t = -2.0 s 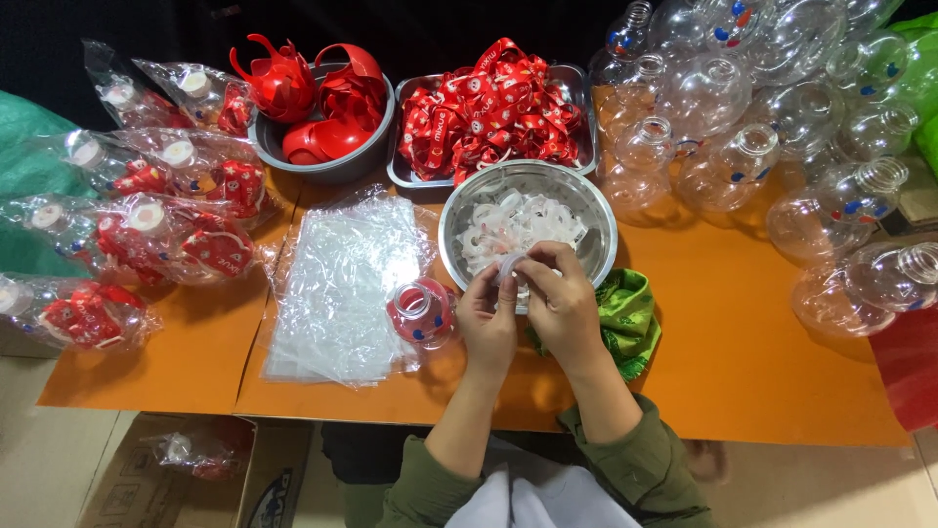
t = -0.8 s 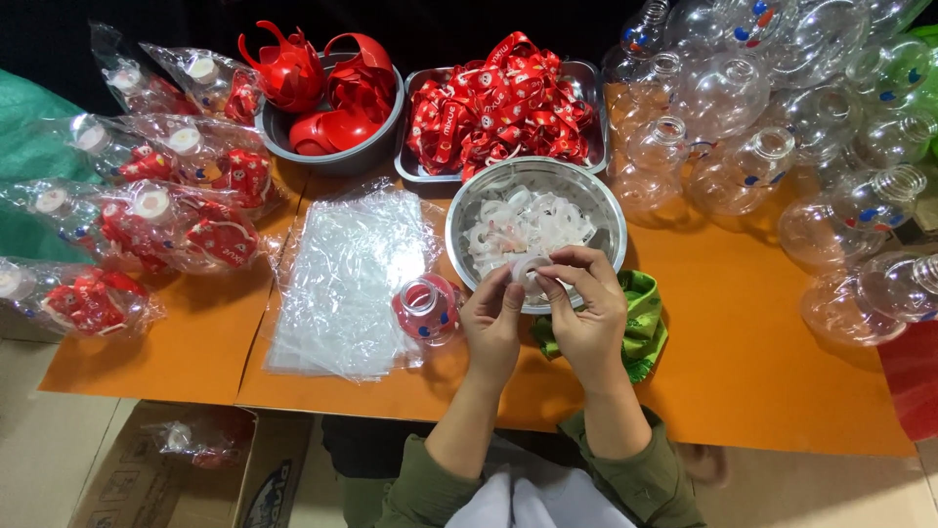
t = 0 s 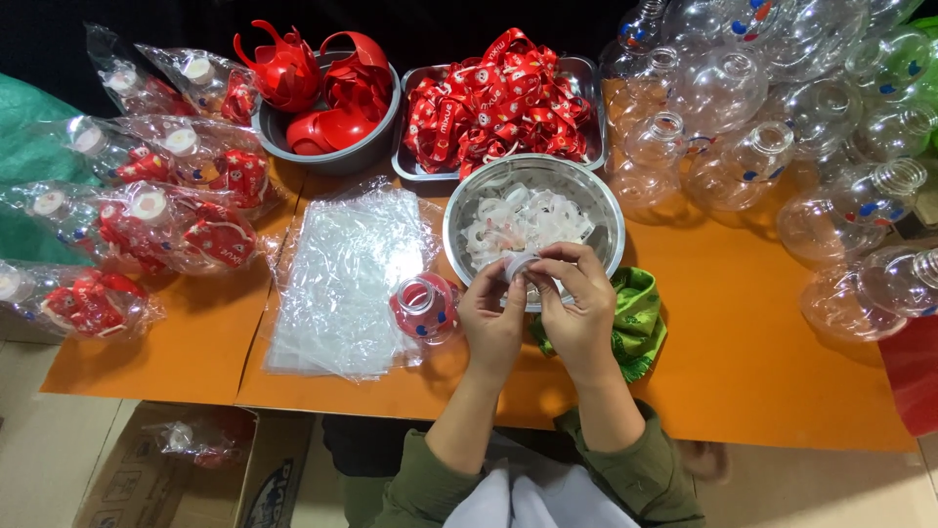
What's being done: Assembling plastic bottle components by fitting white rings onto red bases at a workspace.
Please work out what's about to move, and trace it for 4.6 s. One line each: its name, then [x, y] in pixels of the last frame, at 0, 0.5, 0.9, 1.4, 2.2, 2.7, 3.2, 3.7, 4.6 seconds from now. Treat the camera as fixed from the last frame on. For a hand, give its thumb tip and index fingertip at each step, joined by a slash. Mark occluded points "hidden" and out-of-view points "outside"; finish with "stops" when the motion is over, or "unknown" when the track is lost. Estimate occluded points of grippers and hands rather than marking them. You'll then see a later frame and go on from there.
translucent white plastic cap: [522, 265] [526, 267] [535, 266] [533, 264] [538, 262] [537, 264] [531, 260] [522, 267] [542, 278]
left hand: [520, 279]/[513, 259] [526, 279]/[521, 261] [535, 277]/[529, 261] [526, 270]/[524, 258] [534, 273]/[528, 261] [532, 272]/[526, 258] [527, 265]/[524, 255] [510, 265]/[513, 248] [462, 318]/[461, 290]
right hand: [530, 264]/[531, 268] [533, 272]/[564, 234] [537, 267]/[546, 236] [535, 268]/[541, 241] [548, 265]/[543, 246] [540, 269]/[544, 243] [537, 263]/[546, 241] [560, 259]/[556, 239] [569, 275]/[565, 289]

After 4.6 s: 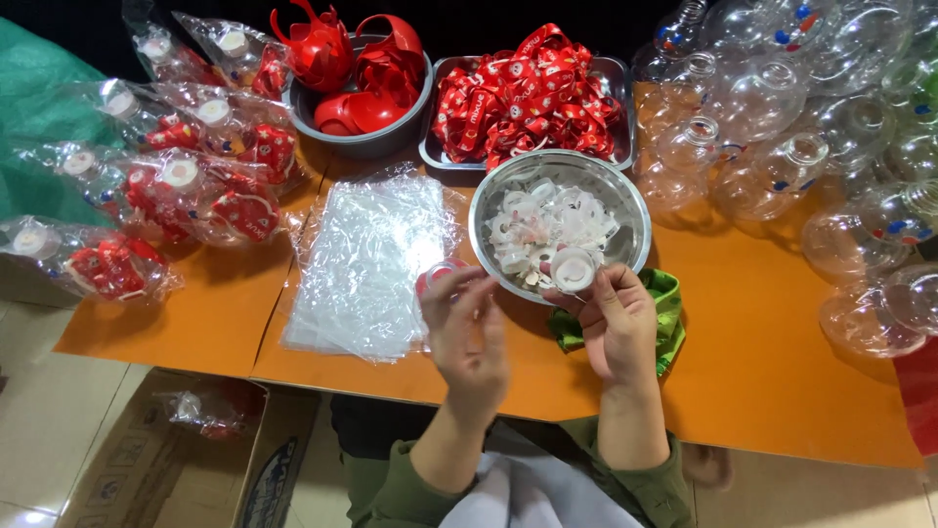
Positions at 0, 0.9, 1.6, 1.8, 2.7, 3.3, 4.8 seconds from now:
translucent white plastic cap: [572, 271] [455, 272] [425, 292] [425, 289] [435, 286] [430, 281] [428, 281]
left hand: [493, 304]/[495, 276] [465, 299]/[449, 260] [465, 296]/[447, 261] [468, 297]/[447, 264] [467, 302]/[443, 256] [464, 306]/[432, 259] [465, 298]/[434, 264]
right hand: [600, 269]/[593, 284] [455, 292]/[453, 245] [417, 309]/[399, 285] [421, 303]/[407, 282] [446, 300]/[413, 286] [410, 304]/[436, 262] [446, 301]/[413, 254]

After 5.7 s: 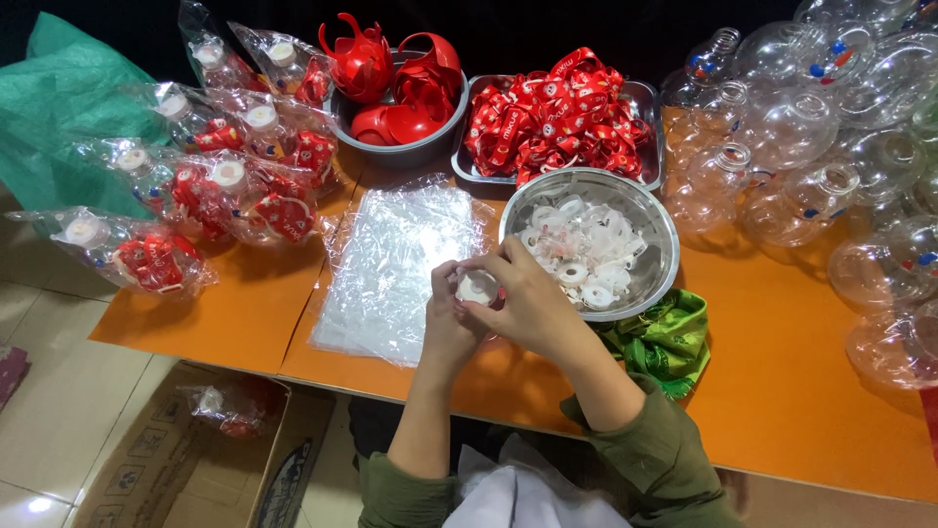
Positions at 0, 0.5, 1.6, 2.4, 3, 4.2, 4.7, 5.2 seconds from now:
translucent white plastic cap: [475, 289] [479, 286] [480, 285] [547, 257] [580, 256] [603, 239] [593, 230] [584, 237]
left hand: [509, 307]/[467, 267] [512, 308]/[474, 269] [513, 300]/[480, 266] [501, 293]/[480, 264] [528, 334]/[522, 315] [599, 248]/[596, 256] [587, 242]/[591, 245] [596, 242]/[579, 242]
right hand: [463, 309]/[464, 268] [471, 311]/[474, 250] [482, 305]/[496, 246] [559, 263]/[559, 256] [607, 254]/[587, 256] [604, 252]/[615, 223] [597, 239]/[601, 231] [601, 240]/[613, 237]

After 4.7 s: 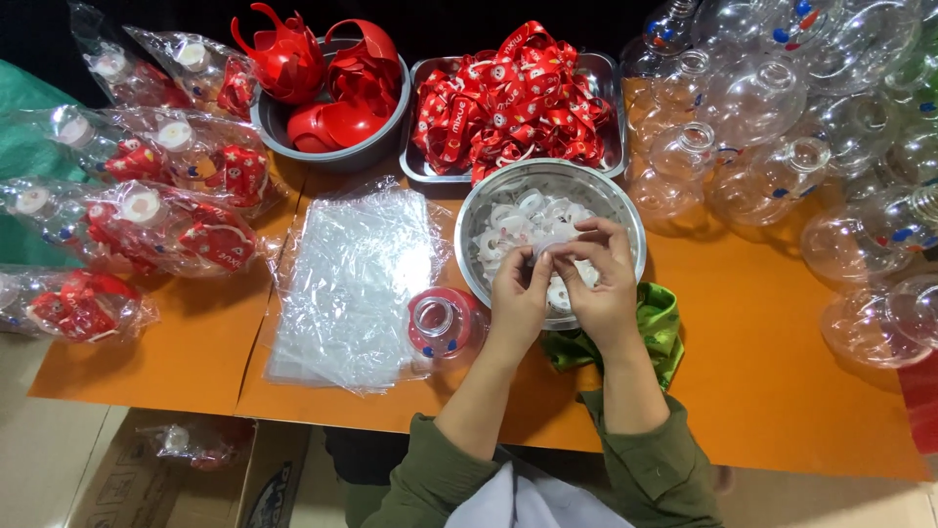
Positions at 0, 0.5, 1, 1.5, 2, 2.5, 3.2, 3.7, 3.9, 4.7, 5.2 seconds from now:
translucent white plastic cap: hidden hidden hidden hidden [553, 254] [545, 263] [512, 234] [514, 238] [518, 238] [549, 270] [532, 298]
left hand: [545, 255]/[550, 257] [554, 255]/[537, 254] [533, 253]/[514, 245] [520, 253]/[517, 236] [560, 274]/[535, 233] [520, 266]/[536, 245] [526, 248]/[493, 222] [529, 251]/[496, 223] [532, 253]/[500, 224] [571, 286]/[546, 239] [537, 321]/[529, 262]
right hand: [554, 254]/[556, 246] [558, 255]/[569, 253] [600, 258]/[584, 264] [555, 266]/[567, 233] [547, 280]/[562, 233] [549, 275]/[554, 243] [564, 254]/[565, 242] [568, 262]/[560, 257] [581, 251]/[571, 245] [570, 274]/[556, 265] [648, 291]/[661, 271]

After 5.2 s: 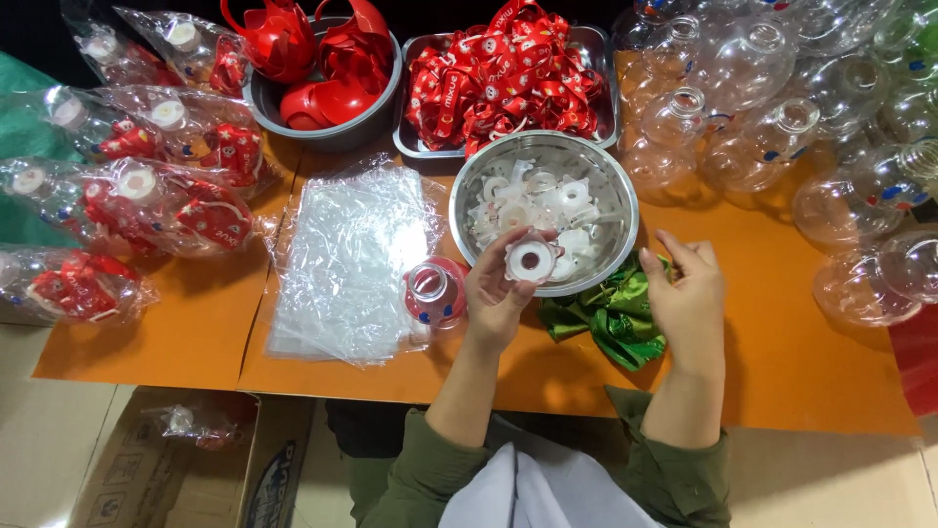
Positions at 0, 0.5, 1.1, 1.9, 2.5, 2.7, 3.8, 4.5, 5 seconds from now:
translucent white plastic cap: [529, 261] [541, 278] [561, 284] [574, 280] [539, 258] [535, 252] [573, 264] [593, 277] [578, 266]
green cloth: [613, 314] [621, 320] [595, 336] [588, 339] [576, 335] [576, 335] [575, 337] [589, 338] [591, 342]
left hand: [534, 282]/[526, 226] [566, 301]/[534, 244] [592, 298]/[575, 254] [584, 280]/[587, 251] [556, 270]/[528, 228] [541, 268]/[525, 223] [583, 282]/[566, 233] [601, 301]/[590, 247] [577, 279]/[572, 237]
right hand: [645, 255]/[658, 235] [645, 288]/[645, 286] [617, 277]/[611, 278] [584, 275]/[590, 279] [594, 282]/[604, 235] [563, 312]/[593, 245] [590, 269]/[584, 274] [625, 256]/[605, 264] [566, 276]/[564, 283]

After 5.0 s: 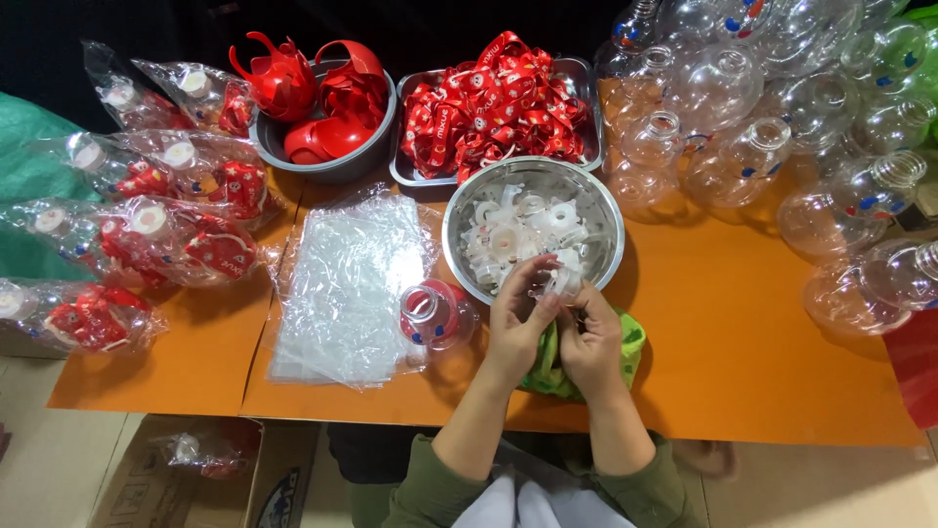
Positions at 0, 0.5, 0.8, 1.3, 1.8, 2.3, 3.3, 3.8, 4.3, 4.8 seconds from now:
translucent white plastic cap: [561, 283] [543, 288] [553, 290] [551, 285] [530, 286] [550, 298] [544, 303] [539, 297] [552, 291] [536, 292]
green cloth: [575, 356] [562, 352] [567, 354] [564, 361] [552, 367] stops
left hand: [560, 296]/[555, 256] [533, 300]/[535, 260] [564, 312]/[549, 264] [554, 305]/[542, 260] [536, 305]/[522, 263] [558, 311]/[550, 271] [560, 324]/[524, 269] [542, 316]/[524, 266] [553, 314]/[536, 265] [536, 308]/[541, 270]
right hand: [551, 293]/[549, 299] [580, 284]/[573, 309] [569, 285]/[573, 297] [558, 296]/[556, 311] [540, 291]/[538, 305] [576, 296]/[575, 293] [571, 308]/[572, 308] [548, 302]/[552, 309] [566, 290]/[566, 296] [562, 310]/[555, 303]

